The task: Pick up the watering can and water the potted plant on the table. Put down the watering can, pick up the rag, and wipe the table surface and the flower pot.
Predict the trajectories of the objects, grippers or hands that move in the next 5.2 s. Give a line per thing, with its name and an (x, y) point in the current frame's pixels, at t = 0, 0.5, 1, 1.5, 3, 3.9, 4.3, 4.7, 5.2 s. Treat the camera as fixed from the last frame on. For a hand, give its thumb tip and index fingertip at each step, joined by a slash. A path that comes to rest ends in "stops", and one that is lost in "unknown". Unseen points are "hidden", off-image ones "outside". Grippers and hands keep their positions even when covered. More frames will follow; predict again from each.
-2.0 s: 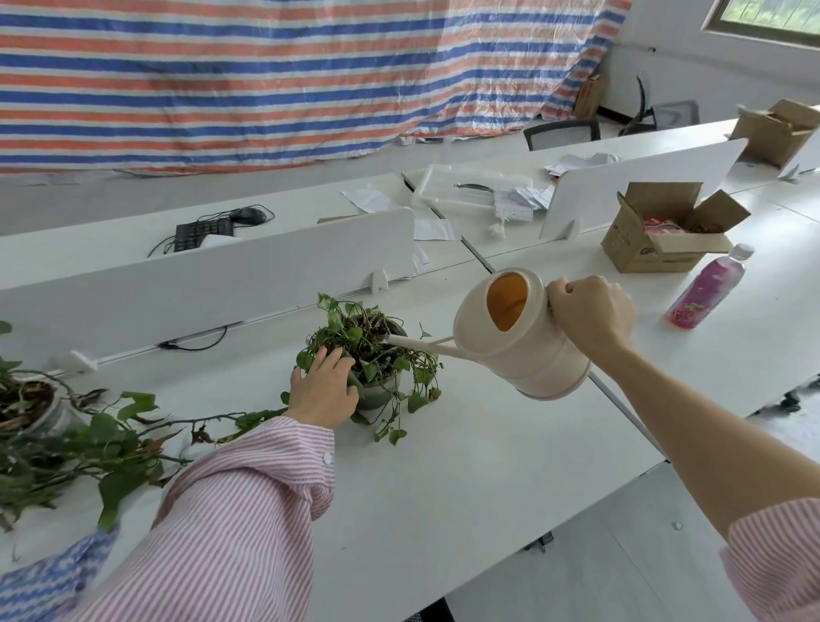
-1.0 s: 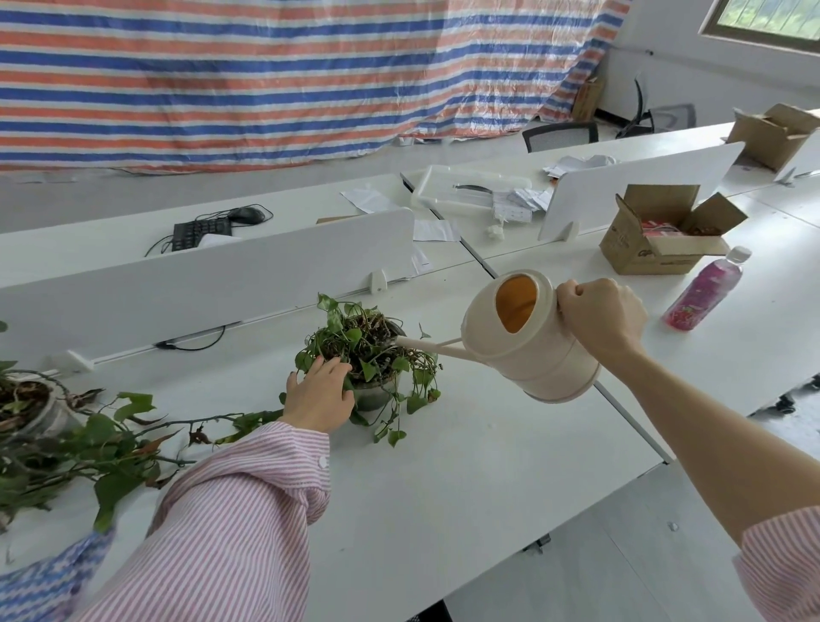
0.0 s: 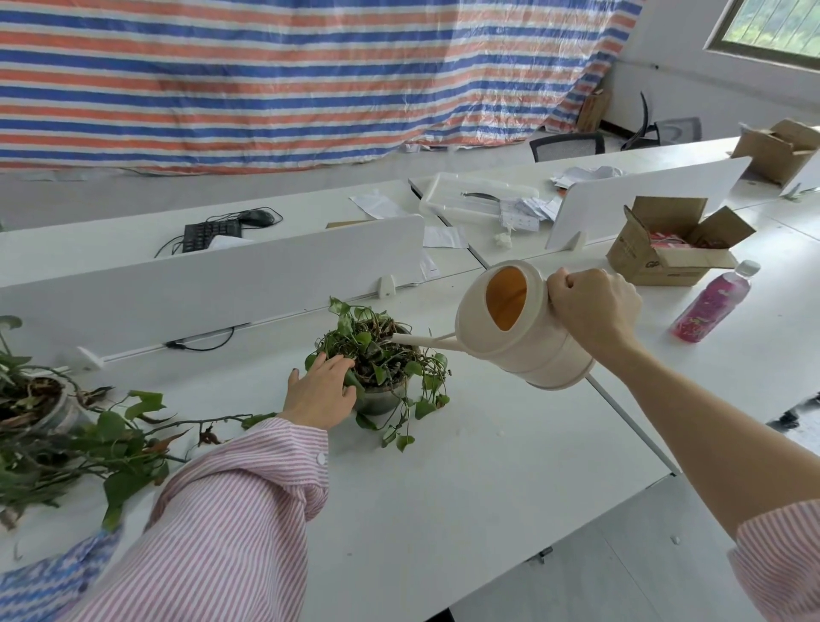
cream watering can: (524, 327) (517, 313) (499, 297) (474, 282) (675, 339) (653, 335) stops
left hand: (351, 380)/(353, 354) (352, 380)/(354, 356) (352, 378)/(351, 353) (354, 374)/(355, 350) (618, 365)/(610, 331) (590, 377)/(577, 355) (490, 420)/(484, 392) (262, 539)/(263, 515) (46, 612)/(8, 582)
right hand: (566, 267)/(570, 310) (552, 254)/(560, 293) (523, 238)/(538, 283) (479, 237)/(509, 280) (712, 345)/(699, 345) (673, 384)/(680, 387) (554, 417)/(546, 436) (352, 495)/(354, 503) (190, 561)/(178, 552)

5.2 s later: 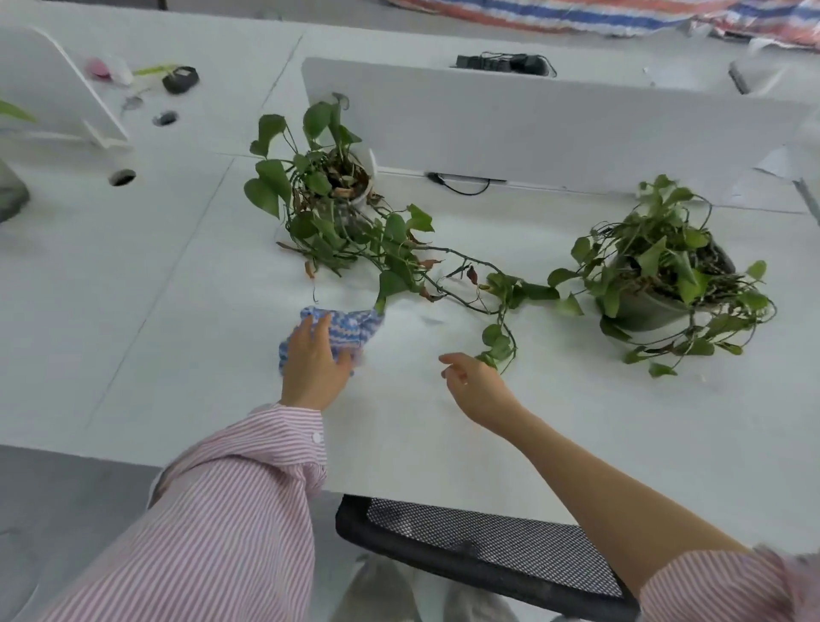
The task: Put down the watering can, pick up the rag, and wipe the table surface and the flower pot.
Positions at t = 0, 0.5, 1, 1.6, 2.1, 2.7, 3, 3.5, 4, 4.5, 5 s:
blue and pink striped rag: (333, 333) (412, 343) (606, 381) (718, 366) (713, 343) (514, 268) (560, 334) (787, 279) (697, 273) (727, 273) (709, 288)
small pothos in a gray-green pot: (664, 276) (664, 276) (664, 276) (664, 246) (672, 217) (672, 217) (672, 217) (664, 216) (651, 215) (667, 204) (678, 201)
left hand: (346, 347)/(324, 313) (401, 316)/(399, 312) (590, 322)/(586, 320) (659, 267)/(634, 261) (644, 246)/(642, 252) (477, 287)/(475, 267) (514, 273)/(511, 251) (671, 222)/(635, 227) (634, 205)/(618, 203) (703, 284)/(703, 269) (670, 233)/(650, 246)
right hand: (454, 368)/(438, 356) (421, 325)/(430, 305) (645, 386)/(646, 363) (712, 368)/(731, 354) (711, 351)/(716, 334) (523, 277)/(516, 261) (583, 341)/(566, 338) (815, 269)/(816, 260) (724, 254)/(716, 255) (763, 262)/(779, 263) (750, 276)/(747, 277)

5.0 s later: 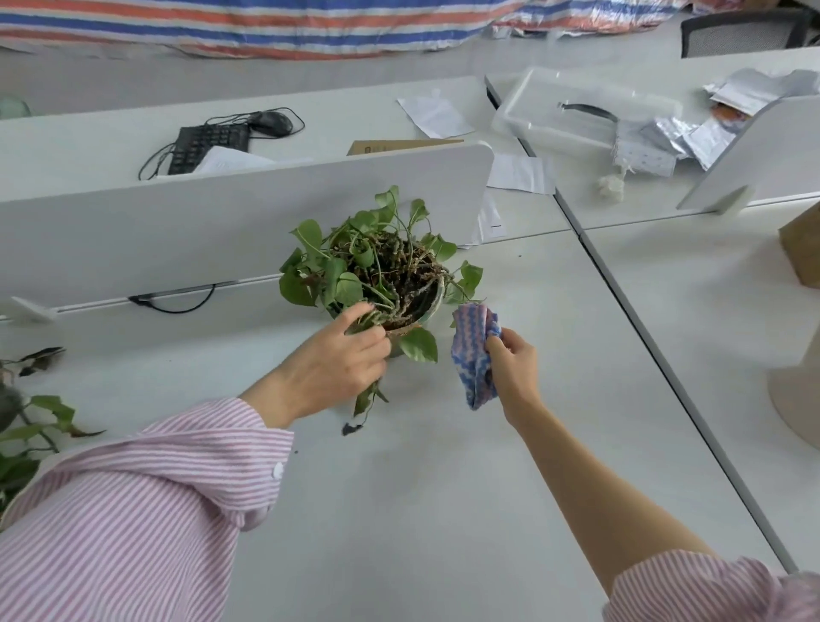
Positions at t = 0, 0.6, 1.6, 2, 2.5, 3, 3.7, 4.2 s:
blue and pink striped rag: (475, 354) (445, 346) (497, 330) (465, 318) (436, 389) (422, 367) (437, 374) (446, 370)
small pothos in a gray-green pot: (383, 285) (380, 286) (377, 268) (383, 292) (363, 322) (358, 330) stops
left hand: (362, 344)/(361, 354) (382, 323)/(360, 321) (459, 265)/(443, 238) (398, 234)/(386, 223) (405, 287)/(405, 275) (391, 274)/(384, 268) (382, 286)/(393, 272) (414, 313)/(401, 289)
right hand: (491, 348)/(485, 353) (462, 333)/(452, 337) (526, 315)/(538, 320) (468, 298)/(448, 274) (444, 355)/(421, 364) (421, 337)/(407, 313) (452, 347)/(436, 324) (466, 338)/(448, 322)

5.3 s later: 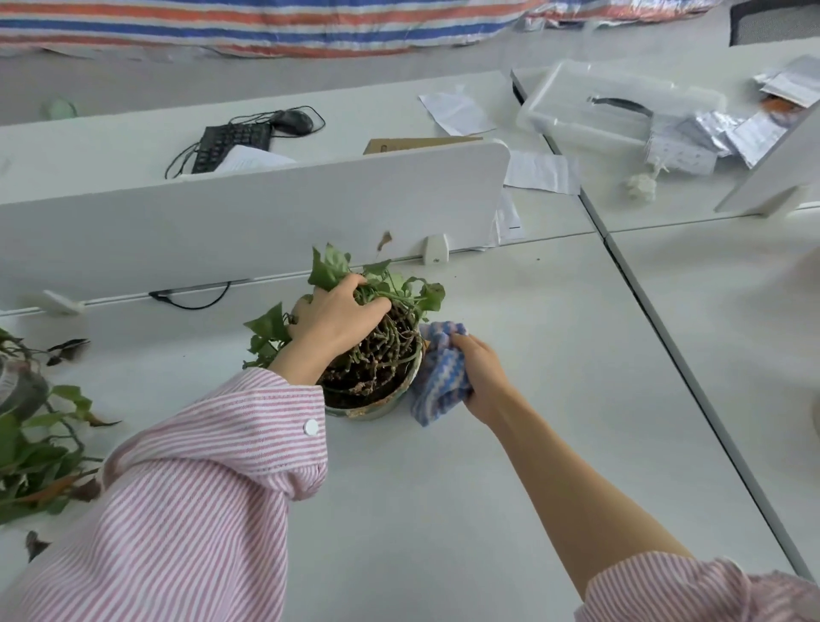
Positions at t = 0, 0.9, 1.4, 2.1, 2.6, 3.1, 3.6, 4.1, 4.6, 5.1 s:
blue and pink striped rag: (441, 373) (517, 369) (530, 400) (503, 397) (455, 419) (469, 467) (477, 380) (467, 452) (439, 441) (356, 524)
small pothos in a gray-green pot: (363, 344) (395, 357) (381, 352) (393, 366) (393, 368) (396, 367) (387, 340) (399, 338) (395, 317) (395, 317)
left hand: (384, 301)/(366, 277) (435, 377)/(460, 322) (479, 406)/(507, 359) (431, 327)/(449, 295) (411, 326)/(408, 314) (411, 324)/(403, 313) (407, 282)/(382, 257) (396, 409)/(391, 340) (401, 425)/(382, 355) (243, 492)/(249, 436)
right hand: (447, 339)/(436, 341) (545, 352)/(535, 342) (576, 385)/(562, 381) (529, 371)/(520, 370) (453, 377)/(450, 394) (453, 397)/(459, 424) (486, 323)/(472, 319) (472, 406)/(454, 409) (449, 385)/(453, 409) (348, 457)/(354, 493)

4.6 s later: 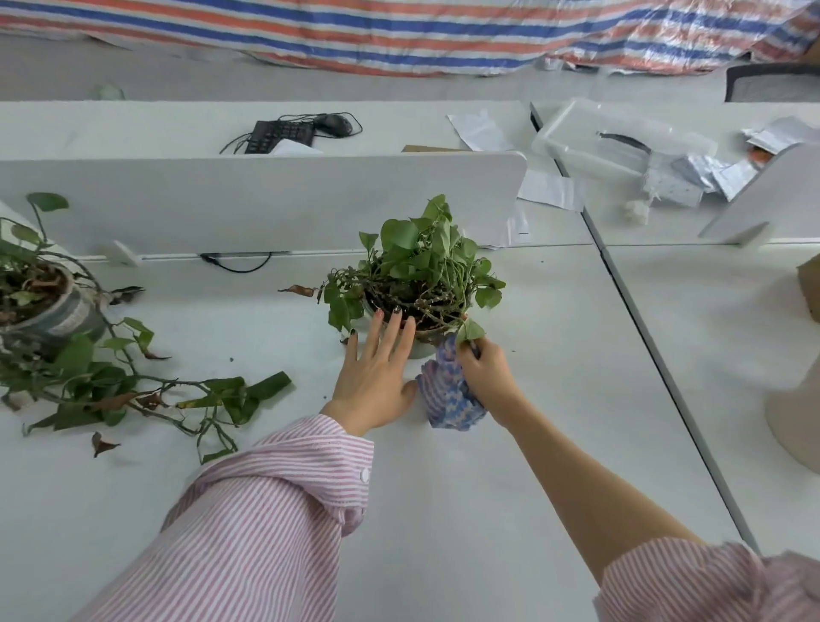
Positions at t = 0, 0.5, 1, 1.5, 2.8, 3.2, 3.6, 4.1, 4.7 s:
blue and pink striped rag: (450, 387) (378, 444) (104, 517) (43, 433) (83, 356) (70, 369) (70, 373) (72, 369) (69, 296)
long trailing pothos in a white and blue pot: (45, 312) (45, 312) (45, 312) (45, 312) (81, 303) (96, 309) (105, 302) (75, 312) (84, 311)
left hand: (419, 372)/(409, 313) (288, 408)/(296, 365) outside outside outside/(11, 290) outside (53, 258)/(74, 243) (2, 267)/(22, 261) (16, 265)/(30, 258)
right hand: (461, 344)/(465, 360) (375, 391)/(379, 417) (95, 452)/(99, 484) (54, 380)/(55, 405) (82, 291)/(95, 285) (63, 318)/(92, 289) (62, 322)/(102, 285) (85, 318)/(74, 314) (58, 268)/(77, 263)

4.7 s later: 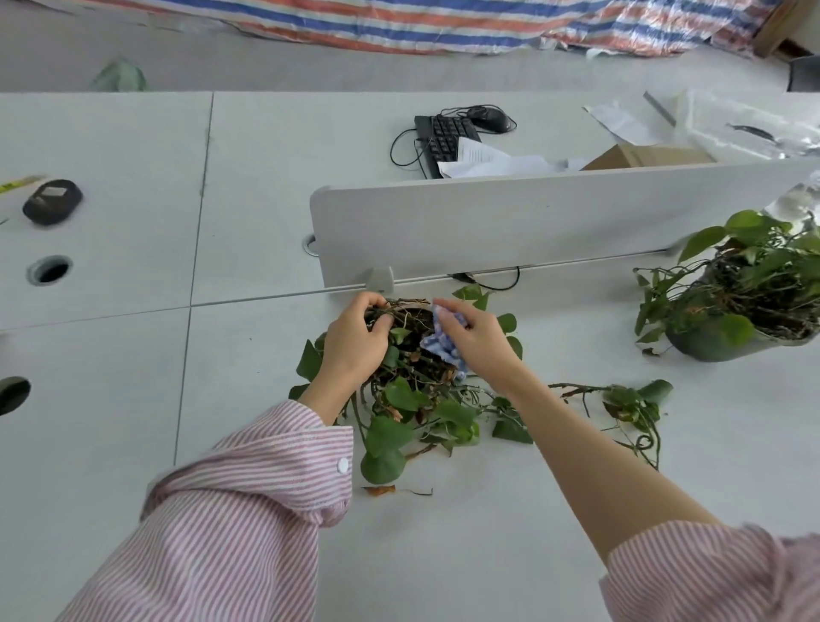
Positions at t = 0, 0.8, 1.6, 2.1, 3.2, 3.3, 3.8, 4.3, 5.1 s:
blue and pink striped rag: (445, 340) (448, 314) (530, 360) (537, 477) outside outside outside outside outside
long trailing pothos in a white and blue pot: (407, 351) (415, 352) (424, 333) (431, 329) stops
left hand: (388, 310)/(389, 300) (397, 305)/(393, 295) (376, 319)/(358, 306) (394, 497)/(359, 446) outside outside outside outside outside
right hand: (439, 310)/(430, 300) (447, 277)/(433, 284) (571, 299)/(548, 297) (568, 430)/(556, 423) outside outside outside outside outside

